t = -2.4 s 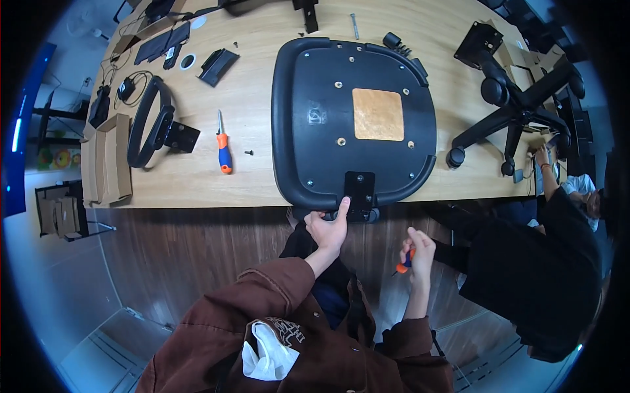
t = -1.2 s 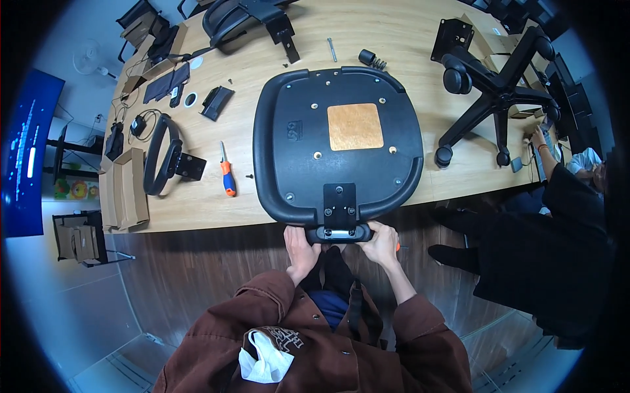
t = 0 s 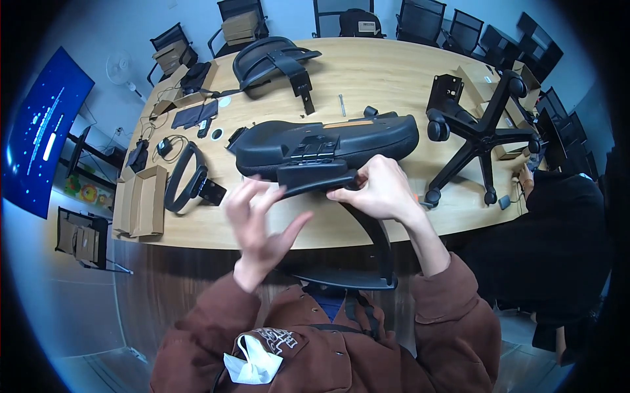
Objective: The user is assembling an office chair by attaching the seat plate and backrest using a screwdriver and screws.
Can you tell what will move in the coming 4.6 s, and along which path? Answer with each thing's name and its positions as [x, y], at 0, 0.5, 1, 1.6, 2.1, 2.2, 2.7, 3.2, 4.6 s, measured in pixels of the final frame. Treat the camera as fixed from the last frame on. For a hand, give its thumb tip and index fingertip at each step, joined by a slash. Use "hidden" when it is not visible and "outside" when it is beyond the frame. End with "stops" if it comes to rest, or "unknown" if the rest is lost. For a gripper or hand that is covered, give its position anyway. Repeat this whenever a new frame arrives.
black chair seat with attached armrest: [325, 145] [313, 118] [288, 96] [289, 84] [285, 88] [289, 95] [311, 137] [317, 137] [316, 125]
orange and blue screwdriver: hidden hidden hidden [373, 171] [382, 156] [389, 159] [410, 182] [410, 174] [407, 178]
left hand: [307, 215]/[282, 195] [323, 236]/[313, 255] [261, 173]/[254, 187] [187, 98]/[177, 98] [185, 71]/[177, 75] [192, 67]/[183, 76] [195, 92]/[204, 105] [207, 91]/[217, 103] [178, 112]/[187, 128]
right hand: [333, 197]/[362, 198] [328, 143]/[356, 144] [262, 62]/[280, 59] [361, 126]/[375, 134] [357, 111]/[366, 131] [360, 115]/[370, 136] [380, 139]/[391, 164] [385, 134]/[397, 155] [377, 161]/[386, 157]

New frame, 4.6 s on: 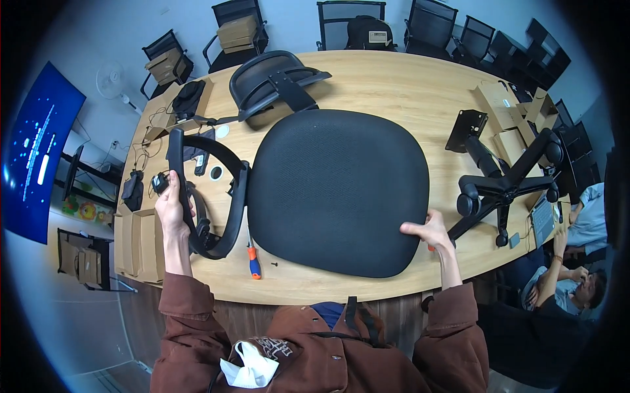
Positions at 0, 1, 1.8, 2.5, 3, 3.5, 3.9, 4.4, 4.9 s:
black chair seat with attached armrest: [339, 194] [384, 187] [290, 143] [301, 135] [304, 177] [308, 191] [306, 198] [314, 200] [321, 199]
orange and blue screwdriver: [431, 246] [464, 282] hidden hidden hidden hidden [318, 258] [318, 245] [378, 227]
left hand: [172, 172]/[185, 190] [166, 207]/[199, 216] [143, 290]/[135, 301] [252, 292]/[261, 310] [301, 323]/[307, 349] [307, 329]/[315, 353] [304, 336]/[310, 354] [306, 335]/[312, 355] [310, 337]/[316, 354]
right hand: [402, 227]/[410, 216] [427, 283]/[449, 267] [360, 206]/[377, 186] [336, 174]/[335, 180] [346, 184]/[339, 189] [377, 278]/[383, 267] [272, 268]/[280, 242] [279, 251]/[280, 242] [341, 229]/[342, 225]

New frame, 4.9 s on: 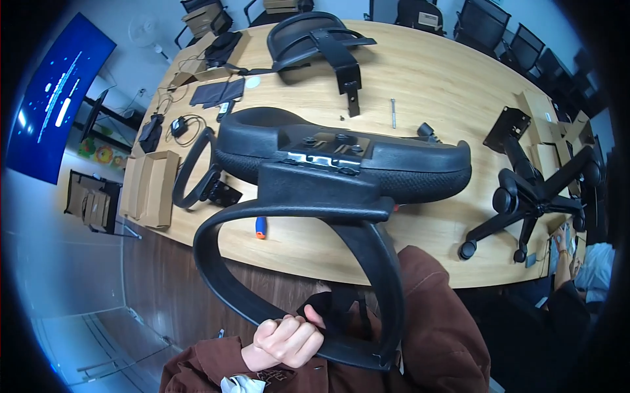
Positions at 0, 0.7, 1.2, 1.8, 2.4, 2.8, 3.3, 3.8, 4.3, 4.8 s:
black chair seat with attached armrest: [343, 159] [338, 188] [342, 231] [345, 231] [344, 212] stops
orange and blue screwdriver: [396, 208] [404, 262] [409, 318] [395, 316] [401, 296] [414, 297] [438, 272] [442, 260] [389, 302] [411, 279]
black loop armrest with metal bracket: [200, 171] [200, 171] [200, 171] [200, 171] [200, 171] [200, 171] [195, 172] [195, 172] [172, 157] [182, 168]
left hand: [301, 314]/[303, 334] [313, 318]/[310, 330] [328, 317]/[332, 304] [347, 300]/[347, 292] [333, 303]/[332, 298] [272, 302]/[274, 302] [207, 192]/[216, 192] [196, 186]/[206, 183] [160, 179]/[170, 176] [179, 190]/[185, 188]
right hand: [357, 203]/[358, 199] [451, 221]/[440, 230] [398, 279]/[399, 280] [400, 273]/[404, 281] [403, 250]/[408, 259] [414, 251]/[422, 257] [433, 225]/[435, 232] [446, 204]/[444, 218] [413, 258]/[398, 278] [410, 245]/[411, 262]

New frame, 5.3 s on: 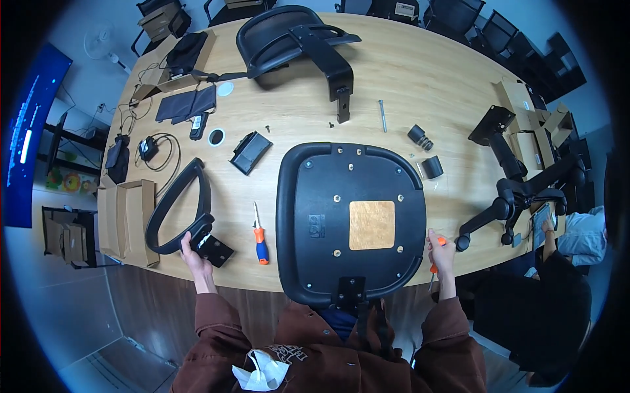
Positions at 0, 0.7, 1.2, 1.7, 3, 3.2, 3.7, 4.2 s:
orange and blue screwdriver: [435, 263] [411, 163] [400, 160] [416, 165] [433, 197] [436, 197] [413, 165] [406, 159]
black loop armrest with metal bracket: [182, 211] [194, 201] [207, 169] stops
left hand: [186, 233]/[190, 230] [192, 240]/[199, 234] [203, 245]/[210, 250] [338, 152]/[328, 153] [325, 155]/[315, 144] [278, 173]/[271, 175] [327, 133]/[320, 134] [360, 153]/[357, 159]
right hand: [429, 231]/[427, 241] [370, 150]/[389, 152] [369, 155]/[385, 154] [383, 161]/[398, 159] [414, 172]/[414, 186] [420, 172]/[422, 182] [375, 154]/[392, 153] [369, 156]/[381, 154]

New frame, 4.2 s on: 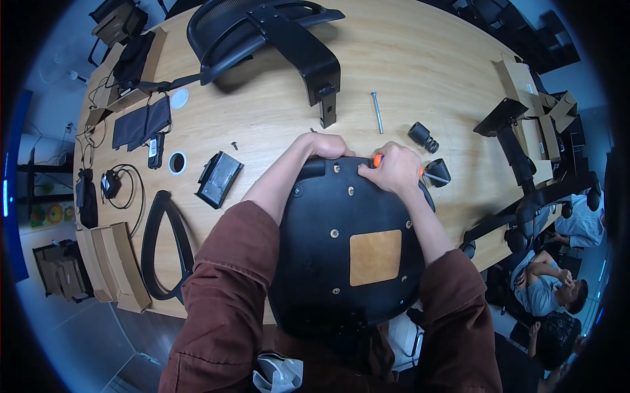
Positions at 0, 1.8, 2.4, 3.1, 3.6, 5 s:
black chair seat with attached armrest: [351, 246] [342, 250] [342, 248] stops
orange and blue screwdriver: [408, 169] [429, 188] [440, 235] [433, 230] [435, 228] [397, 172]
left hand: [350, 161]/[347, 166] [325, 173]/[328, 169] [329, 173]/[329, 167] [323, 174]/[320, 166] [323, 172]/[320, 165] [278, 172]/[262, 189]
right hand: [363, 169]/[377, 163] [404, 179]/[416, 172] [426, 221]/[422, 226] [421, 216]/[415, 224] [421, 214]/[417, 224] [366, 165]/[378, 161]

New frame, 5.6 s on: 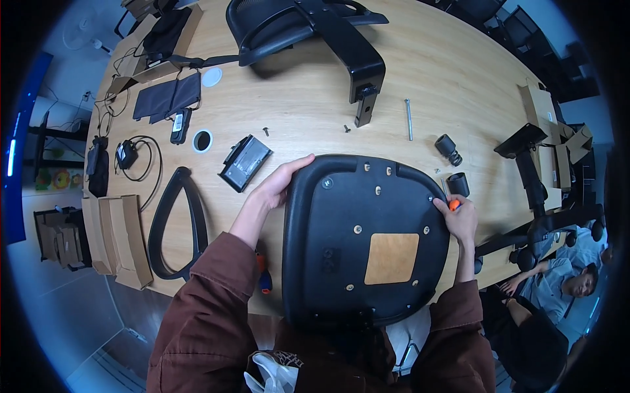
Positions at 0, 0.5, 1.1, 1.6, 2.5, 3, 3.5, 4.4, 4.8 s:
orange and blue screwdriver: [454, 206] [449, 202] [452, 206] [451, 201] [455, 151] [392, 106] [384, 95] [442, 157] [435, 172]
black loop armrest with metal bracket: [178, 226] [178, 226] [178, 226] [178, 226] [168, 253] [170, 237] [163, 232] [120, 247] outside
black mesh backrest with metal bracket: [303, 22] [303, 22] [303, 22] [303, 22] [303, 22] [296, 15] [284, 10] [290, 0] [290, 0]
left hand: [310, 151]/[322, 170] [320, 143]/[329, 170] [325, 154]/[332, 171] [289, 162]/[289, 170] [190, 256]/[200, 247] [194, 267]/[197, 253] [195, 270]/[193, 253] [146, 284]/[145, 262] [156, 289]/[178, 245]
right hand: [434, 201]/[448, 205] [432, 200]/[444, 197] [436, 201]/[446, 199] [432, 198]/[443, 195] [428, 141]/[438, 133] [353, 96]/[385, 91] [343, 78]/[374, 78] [408, 153]/[422, 152] [407, 191]/[427, 175]

